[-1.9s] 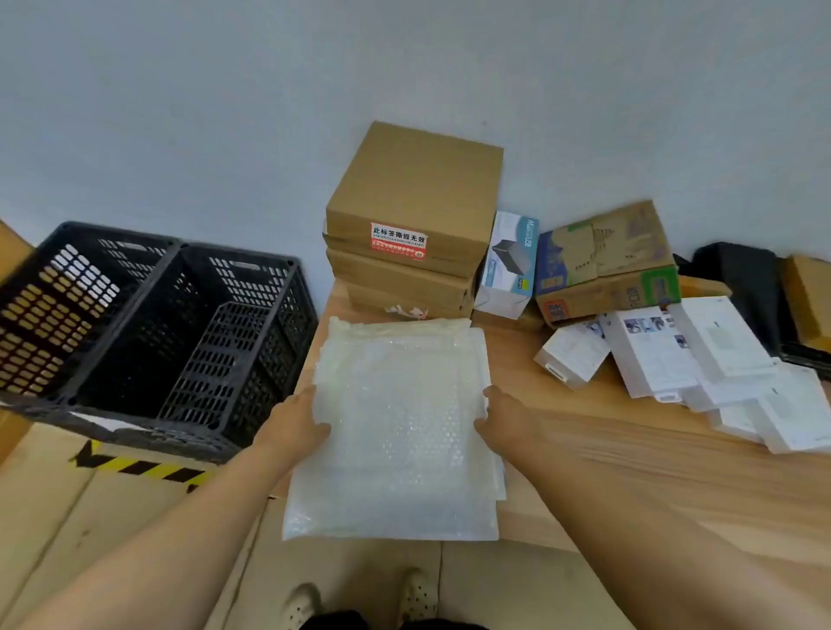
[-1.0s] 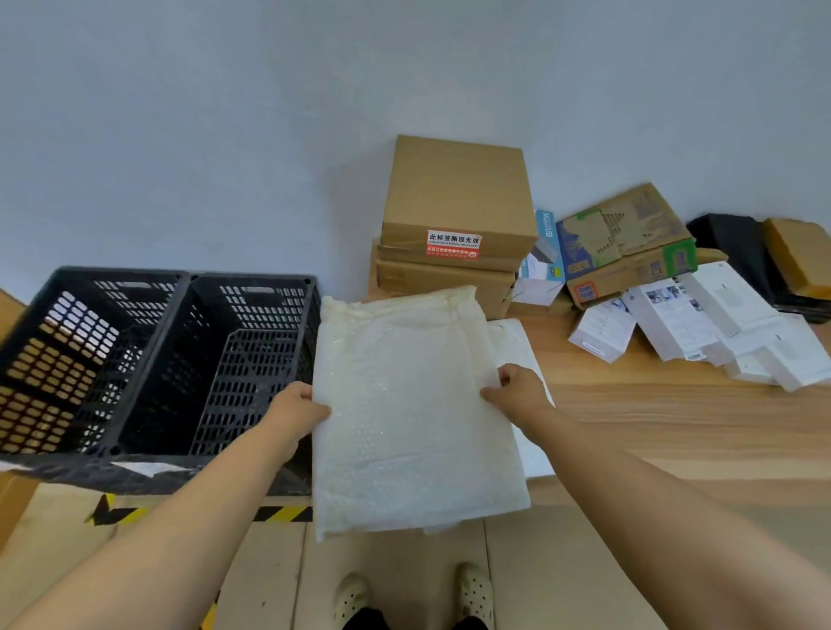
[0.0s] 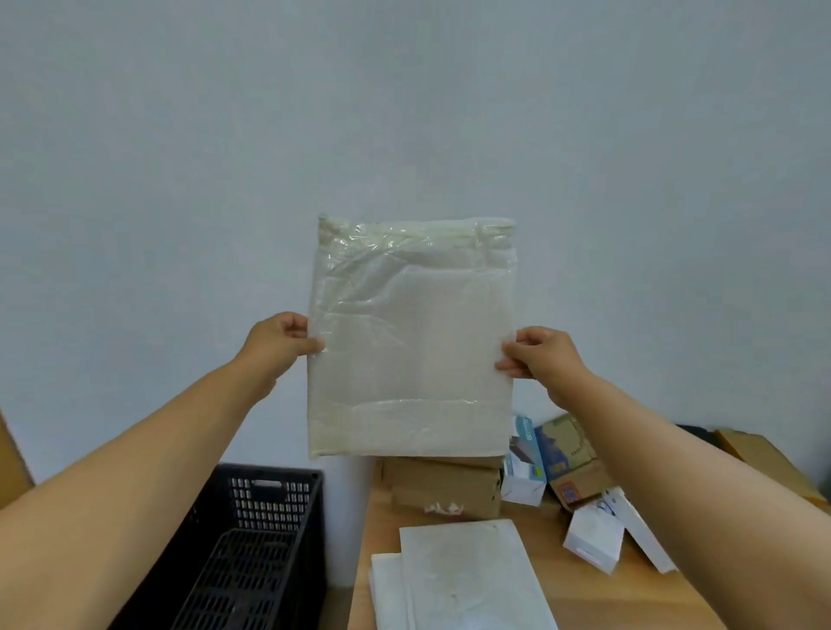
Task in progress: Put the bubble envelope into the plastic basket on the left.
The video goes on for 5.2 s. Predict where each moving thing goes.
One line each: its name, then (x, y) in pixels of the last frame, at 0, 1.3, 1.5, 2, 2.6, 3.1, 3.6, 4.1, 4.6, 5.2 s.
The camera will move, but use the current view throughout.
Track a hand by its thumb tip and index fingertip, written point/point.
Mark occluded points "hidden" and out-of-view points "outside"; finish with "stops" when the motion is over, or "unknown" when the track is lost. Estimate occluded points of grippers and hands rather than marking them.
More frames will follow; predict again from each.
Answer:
large translucent bubble envelope: (412, 338) (425, 332) (434, 299) (450, 359) (365, 362) (325, 341) (125, 380) outside outside (24, 468)
left hand: (324, 346)/(319, 333) (331, 332)/(333, 293) (333, 324)/(333, 296) (344, 341)/(304, 303) (309, 314)/(304, 323) (236, 307)/(235, 309) outside outside outside outside
right hand: (504, 346)/(506, 345) (515, 333)/(518, 326) (519, 314)/(522, 308) (478, 288)/(470, 290) (451, 312)/(452, 310) (402, 389)/(445, 388) (253, 409)/(254, 404) (67, 438)/(63, 446) (75, 425)/(84, 425) (96, 472)/(107, 466)

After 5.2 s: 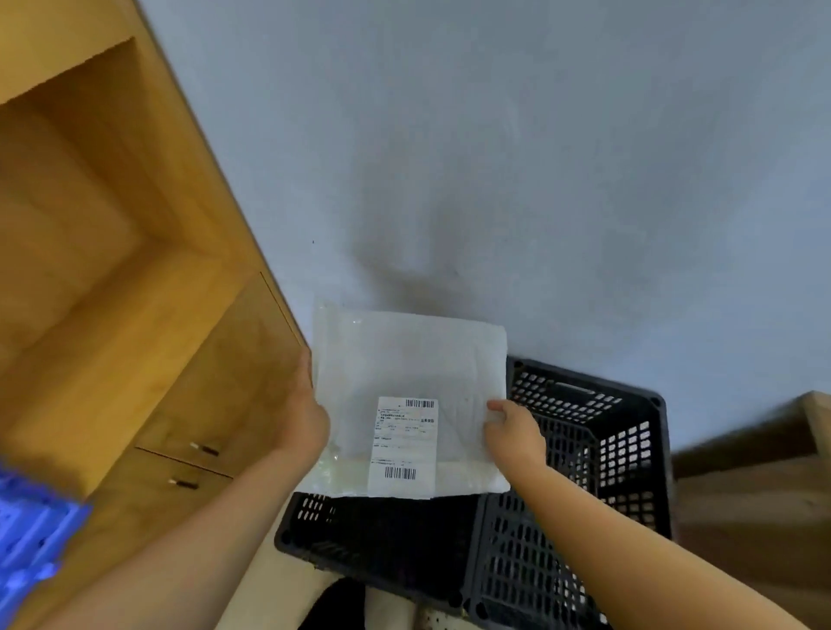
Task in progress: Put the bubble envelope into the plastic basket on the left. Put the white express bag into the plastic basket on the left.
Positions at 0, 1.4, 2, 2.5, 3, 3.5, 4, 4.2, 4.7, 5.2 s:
large translucent bubble envelope: (408, 405) (412, 426) (409, 432) (410, 420) (413, 433) stops
left hand: (310, 405)/(302, 344) (369, 425)/(377, 402) (364, 453)/(388, 419) (377, 432)/(401, 404) (420, 401)/(436, 379) (531, 493)/(544, 483) outside outside outside outside
right hand: (493, 421)/(487, 401) (443, 455)/(457, 436) (436, 474)/(440, 433) (433, 452)/(443, 412) (476, 431)/(498, 399) (641, 580)/(653, 551) outside outside outside outside

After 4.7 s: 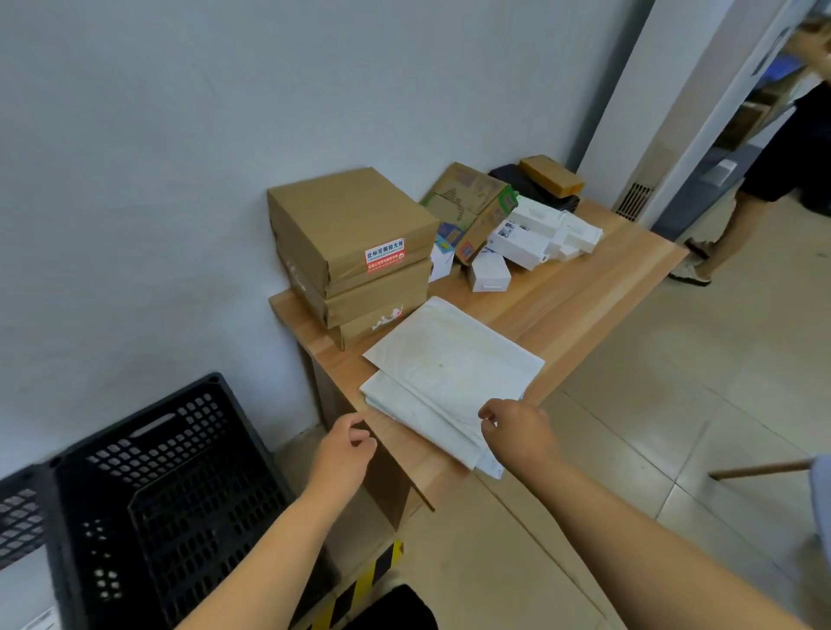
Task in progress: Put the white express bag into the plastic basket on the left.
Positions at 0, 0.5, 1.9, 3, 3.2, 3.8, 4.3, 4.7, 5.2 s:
white express bag with yellow-marked label: (452, 366) (452, 366) (468, 328) (454, 2) (460, 26) outside (441, 89) (460, 110) (448, 55)
left hand: (370, 434)/(362, 412) (415, 382)/(396, 370) (429, 362)/(437, 354) outside/(344, 5) outside outside outside (375, 28)/outside (389, 110)/(358, 110)
right hand: (492, 414)/(480, 408) (508, 343)/(497, 345) (506, 292)/(511, 304) (536, 17)/(514, 40) (539, 19)/(524, 17) (551, 19)/outside outside (487, 42)/(486, 55) (528, 56)/(527, 64)

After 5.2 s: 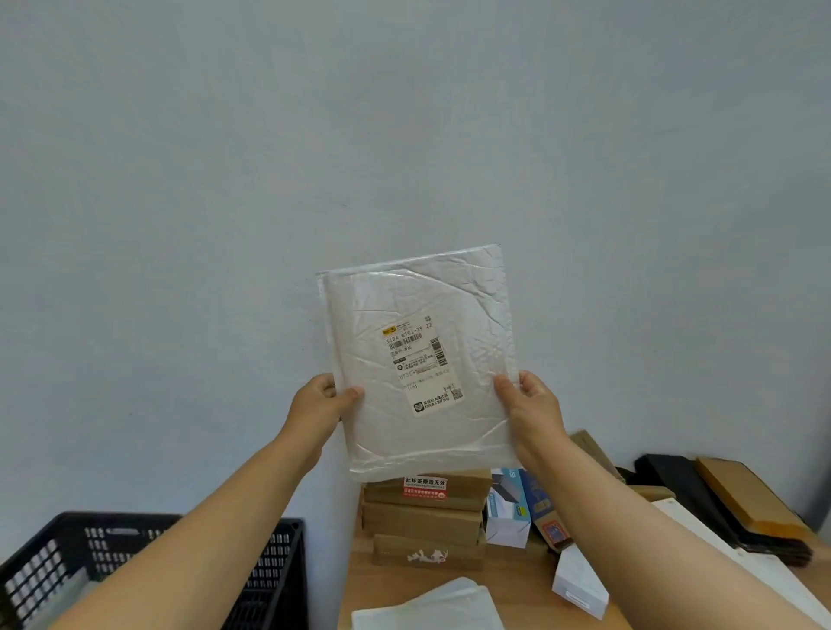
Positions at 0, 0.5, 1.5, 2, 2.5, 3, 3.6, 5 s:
white express bag with yellow-marked label: (419, 364) (399, 396) outside outside outside outside (39, 578) (80, 622)
left hand: (360, 387)/(352, 381) (328, 411)/(327, 404) outside outside outside outside outside outside/(76, 602)
right hand: (494, 375)/(492, 381) (461, 416)/(459, 422) outside/(20, 536) outside (2, 464)/(18, 452) (47, 507)/(83, 492) (87, 576)/(103, 568) outside/(126, 603)

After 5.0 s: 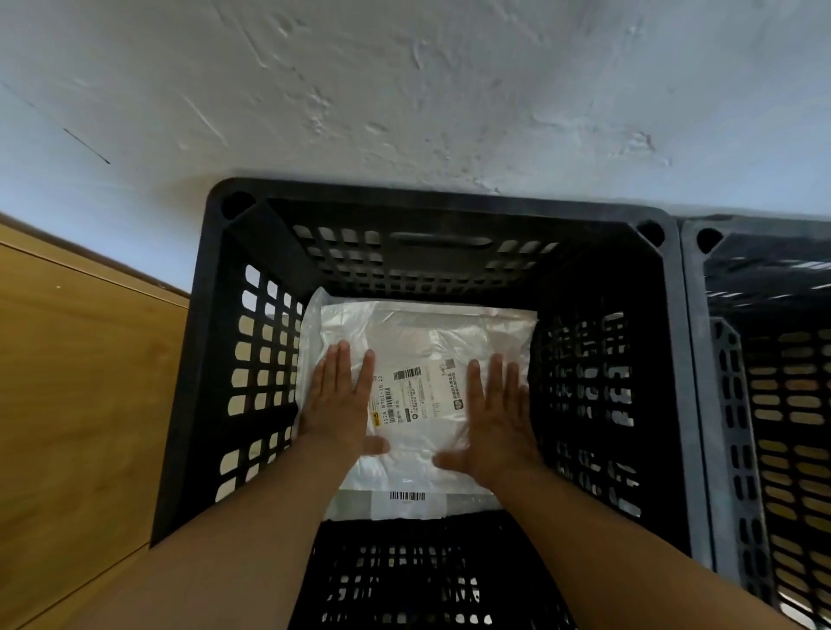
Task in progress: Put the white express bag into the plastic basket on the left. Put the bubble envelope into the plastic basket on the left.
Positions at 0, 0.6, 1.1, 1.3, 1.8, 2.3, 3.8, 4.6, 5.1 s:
white express bag with yellow-marked label: (418, 396) (420, 391) (416, 400) (415, 398) (423, 412) (427, 465) stops
left hand: (393, 442)/(366, 345) (404, 459)/(410, 352) (385, 509)/(363, 408) (381, 511)/(359, 415) (396, 459)/(398, 394) unknown
right hand: (430, 457)/(480, 357) (422, 450)/(446, 344) (430, 504)/(472, 415) (430, 506)/(475, 419) (484, 499)/(495, 413) unknown

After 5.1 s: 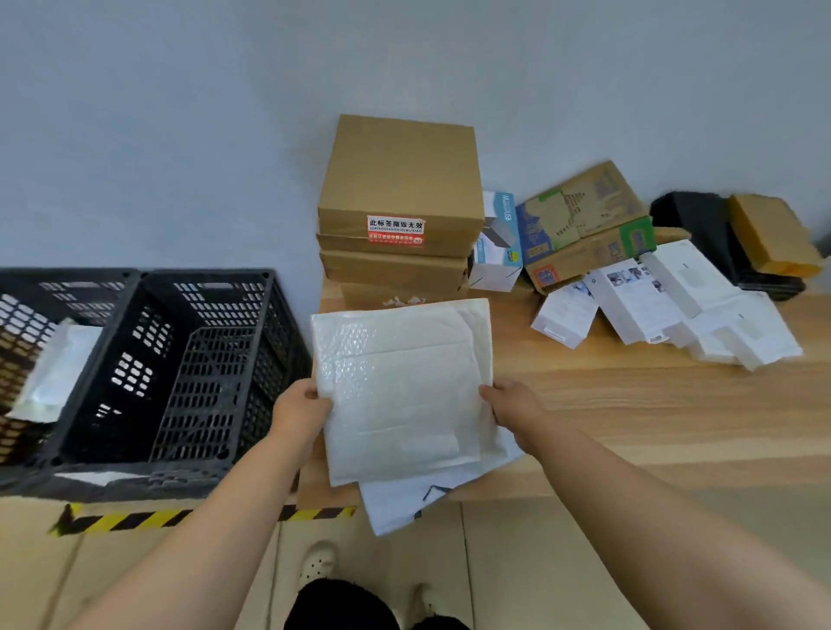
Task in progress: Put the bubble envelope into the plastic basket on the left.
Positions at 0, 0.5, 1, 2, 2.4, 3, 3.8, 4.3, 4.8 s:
small white bubble envelope: (405, 390) (388, 229) (336, 46) (381, 47) (473, 159) (340, 97) (171, 127) outside outside
left hand: (325, 403)/(334, 391) (240, 217)/(249, 216) outside/(73, 19) (96, 37)/outside (191, 105)/(150, 20) (145, 9)/(143, 0) outside outside outside
right hand: (482, 387)/(473, 394) (502, 257)/(500, 269) (515, 80)/(492, 96) outside outside outside (294, 151)/(295, 152) outside outside

